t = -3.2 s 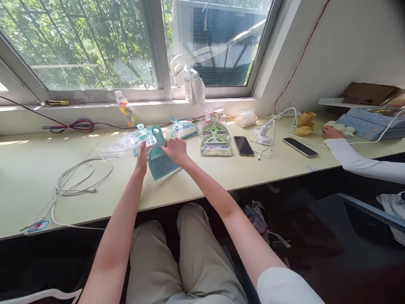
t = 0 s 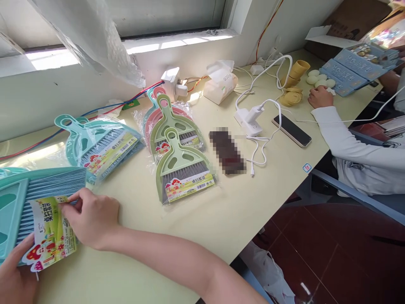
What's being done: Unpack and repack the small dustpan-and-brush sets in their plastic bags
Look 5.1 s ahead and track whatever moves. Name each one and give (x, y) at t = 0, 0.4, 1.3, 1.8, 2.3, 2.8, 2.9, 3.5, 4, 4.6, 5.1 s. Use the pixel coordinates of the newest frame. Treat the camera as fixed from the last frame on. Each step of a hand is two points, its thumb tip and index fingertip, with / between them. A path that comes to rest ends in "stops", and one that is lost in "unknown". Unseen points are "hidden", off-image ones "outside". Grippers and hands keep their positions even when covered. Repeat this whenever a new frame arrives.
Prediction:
teal dustpan-and-brush set: hidden (7, 215) (34, 242) (27, 268) (1, 293) (54, 247) (55, 245) (74, 227) (54, 235) (56, 258) (68, 247)
colorful paper label card: (52, 231) (56, 223) (85, 219) (77, 244) (52, 270) (78, 238) (78, 236) (92, 222) (75, 228) (70, 246) (81, 236)
right hand: (56, 206)/(64, 202) (63, 201)/(70, 199) (88, 205)/(95, 203) (71, 234)/(84, 228) (92, 217)/(107, 201) (82, 238)/(85, 233) (82, 237)/(88, 230) (98, 223)/(101, 220) (88, 228)/(91, 225) (82, 242)/(74, 239) (94, 231)/(89, 226)

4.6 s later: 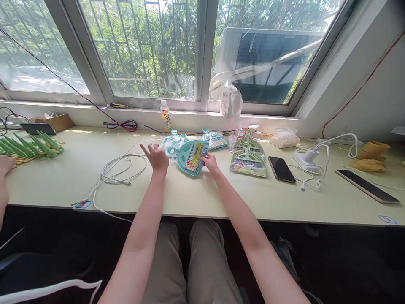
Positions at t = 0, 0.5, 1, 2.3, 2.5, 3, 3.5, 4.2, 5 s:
teal dustpan-and-brush set: (191, 157) (194, 157) (194, 149) (192, 149) (196, 148) (198, 143) (207, 143) (202, 140) (206, 143)
colorful paper label card: (196, 156) (199, 156) (199, 152) (197, 150) (201, 150) (202, 151) (209, 155) (205, 150) (210, 150)
clear plastic bag: (158, 148) (155, 150) (172, 132) (185, 141) (193, 141) (198, 141) (208, 141) (204, 138) (207, 143)
left hand: (162, 154)/(168, 150) (169, 157)/(171, 156) (175, 146)/(170, 138) unknown
right hand: (199, 158)/(199, 155) (203, 158)/(204, 154) (201, 154)/(203, 152) (199, 151)/(202, 150) (201, 150)/(205, 149) (205, 151)/(207, 150) (217, 146)/(212, 149) (215, 142)/(209, 145) (207, 151)/(211, 150)

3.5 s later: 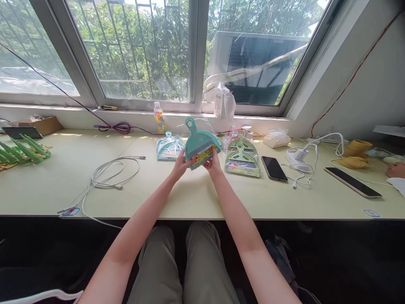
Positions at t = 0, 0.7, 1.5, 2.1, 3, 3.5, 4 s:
teal dustpan-and-brush set: (201, 144) (195, 141) (200, 145) (195, 144) (201, 143) (198, 144) (179, 146)
colorful paper label card: (202, 156) (199, 151) (204, 151) (201, 152) (203, 151) (202, 152) (183, 151)
clear plastic bag: (201, 143) (196, 139) (200, 145) (195, 144) (201, 143) (198, 144) (179, 146)
left hand: (196, 160)/(191, 149) (192, 157)/(186, 146) (198, 157)/(182, 142) (192, 163)/(196, 162) (188, 149)/(183, 145) (194, 155)/(194, 154) (176, 155)/(175, 150)
right hand: (211, 147)/(206, 151) (208, 143)/(202, 146) (201, 152)/(205, 151) (198, 155)/(201, 153) (202, 151)/(206, 151) (200, 152)/(204, 151) (202, 156)/(201, 152)

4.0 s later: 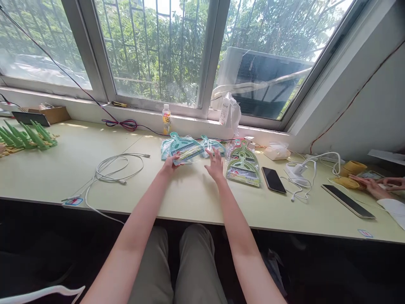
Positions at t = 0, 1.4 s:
teal dustpan-and-brush set: (184, 149) (194, 154)
colorful paper label card: (188, 154) (195, 162)
clear plastic bag: (184, 149) (194, 154)
left hand: (181, 157)/(180, 152) (189, 162)/(181, 151)

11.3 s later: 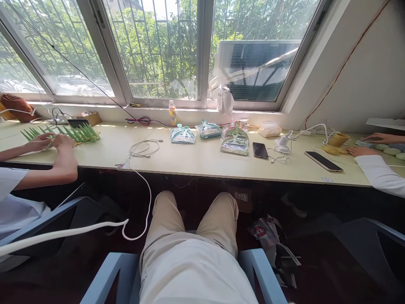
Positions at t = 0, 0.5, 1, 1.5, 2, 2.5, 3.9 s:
colorful paper label card: (183, 139) (183, 139) (183, 139) (182, 139) (184, 143) (180, 144) (192, 141)

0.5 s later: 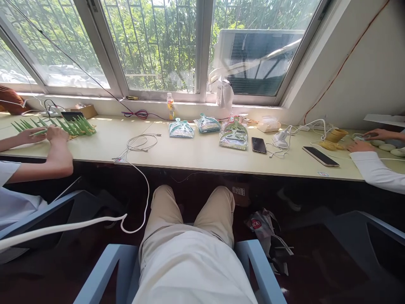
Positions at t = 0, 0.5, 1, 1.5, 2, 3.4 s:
colorful paper label card: (181, 133) (181, 133) (179, 132) (182, 137) (177, 137) (189, 135)

